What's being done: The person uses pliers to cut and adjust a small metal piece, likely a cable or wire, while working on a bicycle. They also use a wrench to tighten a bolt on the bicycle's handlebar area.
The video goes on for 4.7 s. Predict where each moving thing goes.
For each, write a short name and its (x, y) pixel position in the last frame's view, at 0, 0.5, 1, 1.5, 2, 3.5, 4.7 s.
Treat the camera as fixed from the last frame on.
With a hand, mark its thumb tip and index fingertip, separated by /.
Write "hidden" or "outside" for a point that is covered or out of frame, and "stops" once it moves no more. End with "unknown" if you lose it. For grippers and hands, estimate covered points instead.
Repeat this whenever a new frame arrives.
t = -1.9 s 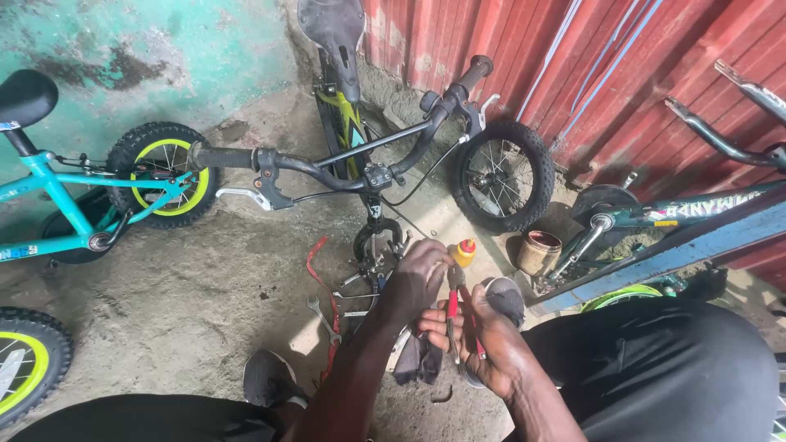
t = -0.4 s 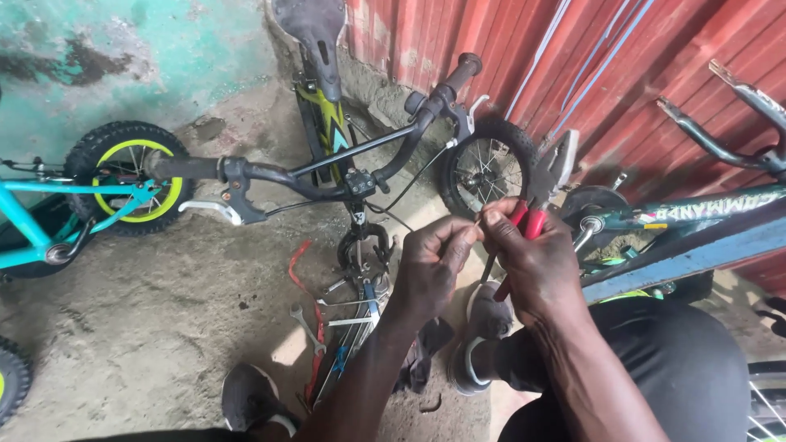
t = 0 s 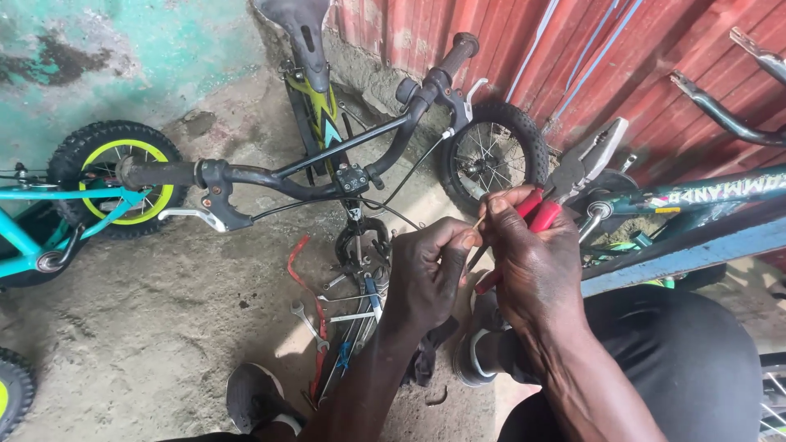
red-handled pliers: (559, 194) (562, 185) (606, 188) (580, 187) (558, 201) (469, 240) (461, 249)
black brake cable with bare wire end: (393, 211) (392, 215) (506, 220) (400, 208) (404, 205) (390, 210) (394, 203)
left hand: (471, 232)/(487, 246) (465, 245)/(492, 247) (479, 259)/(491, 253) (478, 244)/(485, 220) (478, 234)/(481, 243) (449, 277)/(451, 274) (442, 408)/(438, 398)
right hand: (497, 198)/(494, 203) (502, 186)/(506, 189) (549, 171)/(552, 170) (512, 196)/(510, 195) (488, 220)/(496, 216) (446, 256)/(457, 258) (444, 274)/(441, 269)

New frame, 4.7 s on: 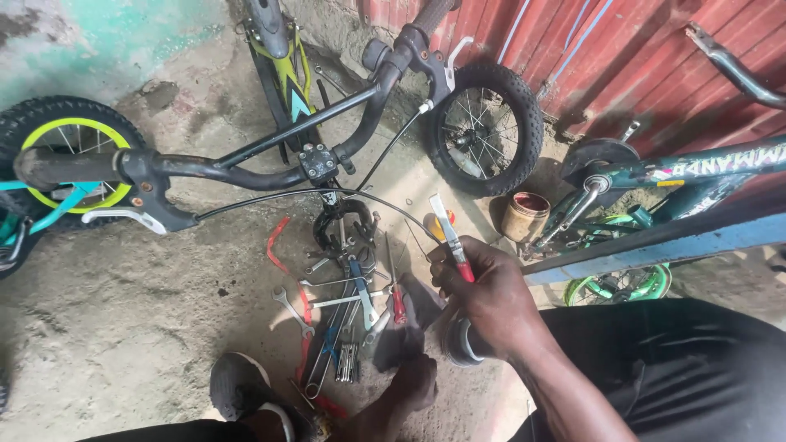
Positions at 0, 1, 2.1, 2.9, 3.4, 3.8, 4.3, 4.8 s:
red-handled pliers: (454, 243) (429, 277) (390, 264) (387, 269) (389, 289) stops
black brake cable with bare wire end: (375, 199) (391, 174) (364, 178) stops
left hand: (436, 392)/(431, 383) (316, 313)/(318, 316) (356, 324)/(355, 328) (359, 303)/(351, 301) (340, 274)/(348, 275) (346, 275)/(350, 270) (347, 276)/(349, 270) (341, 279)/(345, 278)
right hand: (435, 272)/(432, 266) (445, 302)/(442, 284) (383, 269)/(392, 269) (379, 280)/(387, 274) (382, 307)/(390, 301) (382, 304)/(394, 308) stops

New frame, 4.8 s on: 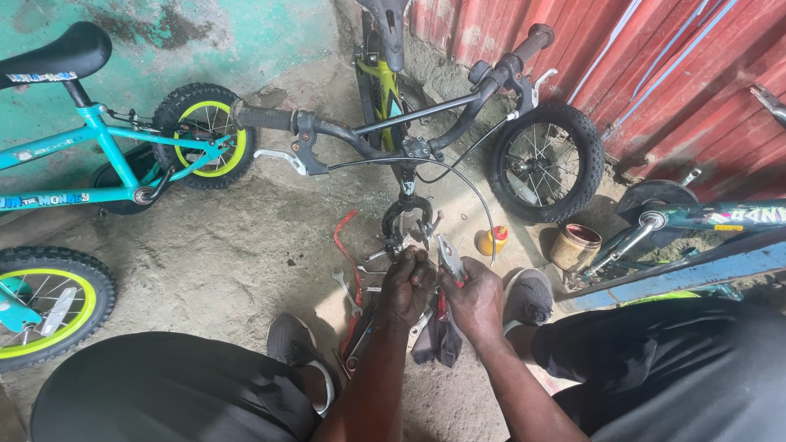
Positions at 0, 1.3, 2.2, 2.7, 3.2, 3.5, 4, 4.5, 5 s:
red-handled pliers: (453, 266) (452, 264) (456, 259) (498, 245) (482, 258) (484, 261) (492, 257) (496, 252) (494, 250)
black brake cable with bare wire end: (447, 167) (447, 167) (447, 167) (450, 159) (455, 156) (457, 158) stops
left hand: (409, 252)/(413, 250) (433, 259)/(432, 256) (437, 260)/(437, 257) (420, 254)/(419, 253) (447, 265)/(445, 258) (451, 264)/(450, 254) (453, 269)/(459, 258) (462, 275)/(462, 273) (461, 270)/(459, 268)
right hand: (446, 276)/(451, 282) (444, 277)/(451, 274) (450, 273)/(456, 266) (478, 250)/(485, 242) (469, 250)/(463, 254) (469, 249)/(465, 255) (477, 248)/(471, 253) stops

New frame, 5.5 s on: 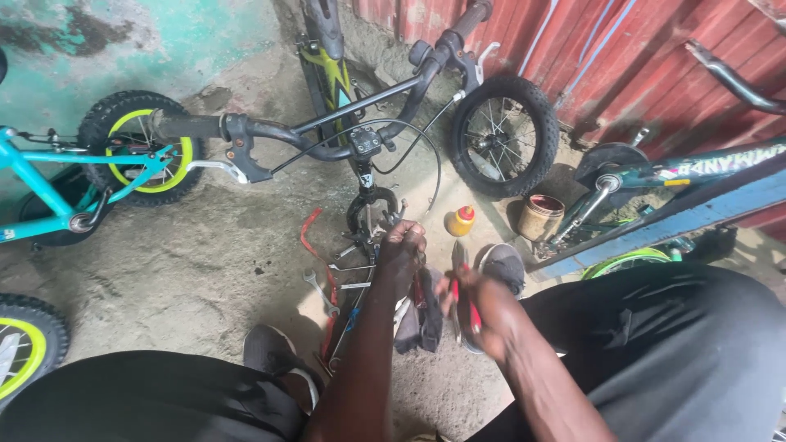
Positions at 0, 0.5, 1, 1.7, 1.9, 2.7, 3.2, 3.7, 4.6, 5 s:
red-handled pliers: (464, 292) (450, 321) (449, 324) (463, 323) (464, 330) (462, 333) (496, 321) (489, 206) (518, 195) (554, 184)
black brake cable with bare wire end: (415, 129) (426, 123) (425, 124) (431, 127) (433, 128) (434, 122) (439, 123) (435, 143) (448, 109) (457, 99)
left hand: (419, 229)/(422, 231) (437, 223)/(443, 228) (434, 229)/(440, 234) (444, 225)/(450, 235) (445, 219)/(450, 219) (452, 215)/(462, 217) (455, 214)/(465, 221) (473, 232)/(479, 242) (449, 252)/(451, 257) (442, 249)/(439, 241)
right hand: (455, 271)/(445, 270) (454, 330)/(443, 325) (448, 336)/(435, 334) (460, 342)/(444, 339) (466, 356)/(454, 347) (460, 354)/(449, 347) (489, 333)/(476, 331) (471, 223)/(474, 214) (492, 200)/(489, 202) (519, 181)/(512, 182)

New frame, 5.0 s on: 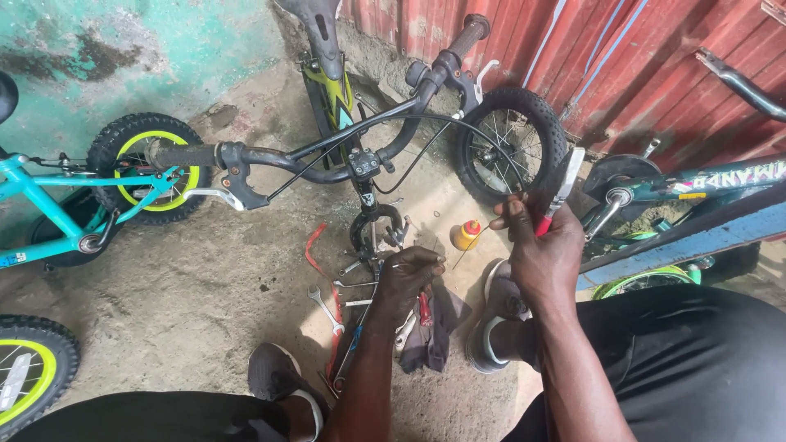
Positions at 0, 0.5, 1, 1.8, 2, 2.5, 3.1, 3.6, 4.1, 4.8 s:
red-handled pliers: (554, 206) (554, 205) (556, 208) (540, 208) (517, 219) (499, 250) (473, 261) (507, 240) (493, 244) (489, 257)
black brake cable with bare wire end: (454, 120) (458, 124) (460, 124) (453, 123) (444, 130) (432, 142) (424, 140) (442, 137) (434, 141) (434, 137)
left hand: (443, 268)/(439, 260) (438, 257)/(446, 250) (436, 256)/(445, 251) (426, 256)/(428, 257) (413, 233)/(420, 239) (478, 209)/(483, 234) (457, 213)/(465, 223) (433, 233)/(437, 224) (446, 211)/(461, 217) (471, 207)/(473, 238)
right hand: (518, 203)/(511, 204) (519, 206)/(511, 206) (518, 208)/(511, 207) (510, 210)/(504, 209) (492, 222)/(487, 232) (473, 248)/(470, 266) (453, 257)/(444, 256) (482, 237)/(480, 236) (473, 241)/(464, 246) (467, 242)/(466, 261)

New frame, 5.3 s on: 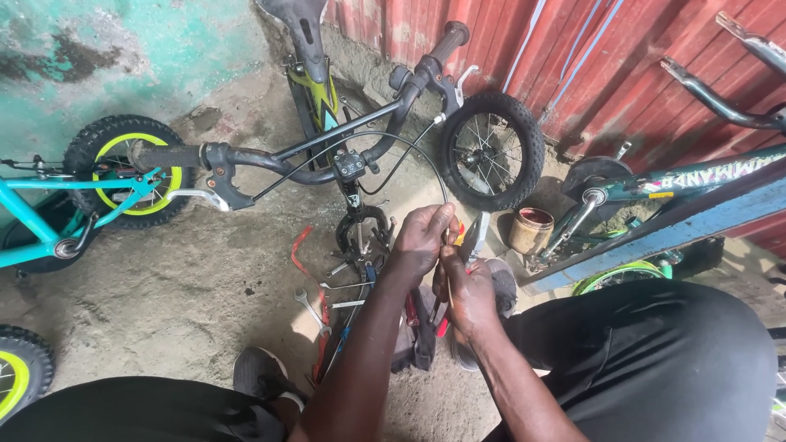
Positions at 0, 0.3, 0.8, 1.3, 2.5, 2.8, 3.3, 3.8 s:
red-handled pliers: (467, 260) (467, 258) (461, 263) (395, 348) (468, 289) (459, 295) (412, 349) (387, 342)
black brake cable with bare wire end: (411, 145) (408, 145) (403, 139) (392, 124) (395, 167) (387, 180) (369, 187) (375, 191)
left hand: (449, 205)/(455, 234) (442, 201)/(449, 228) (434, 197)/(440, 224) (393, 186)/(396, 211) (409, 240)/(424, 252) (405, 260)/(419, 265) (377, 277)/(387, 283) (379, 294)/(390, 300)
right hand: (446, 245)/(443, 276) (444, 249)/(440, 280) (439, 255)/(435, 284) (378, 360)/(374, 361) (450, 278)/(445, 273) (444, 287)/(440, 281) (419, 324)/(417, 327) (400, 297)/(397, 293)

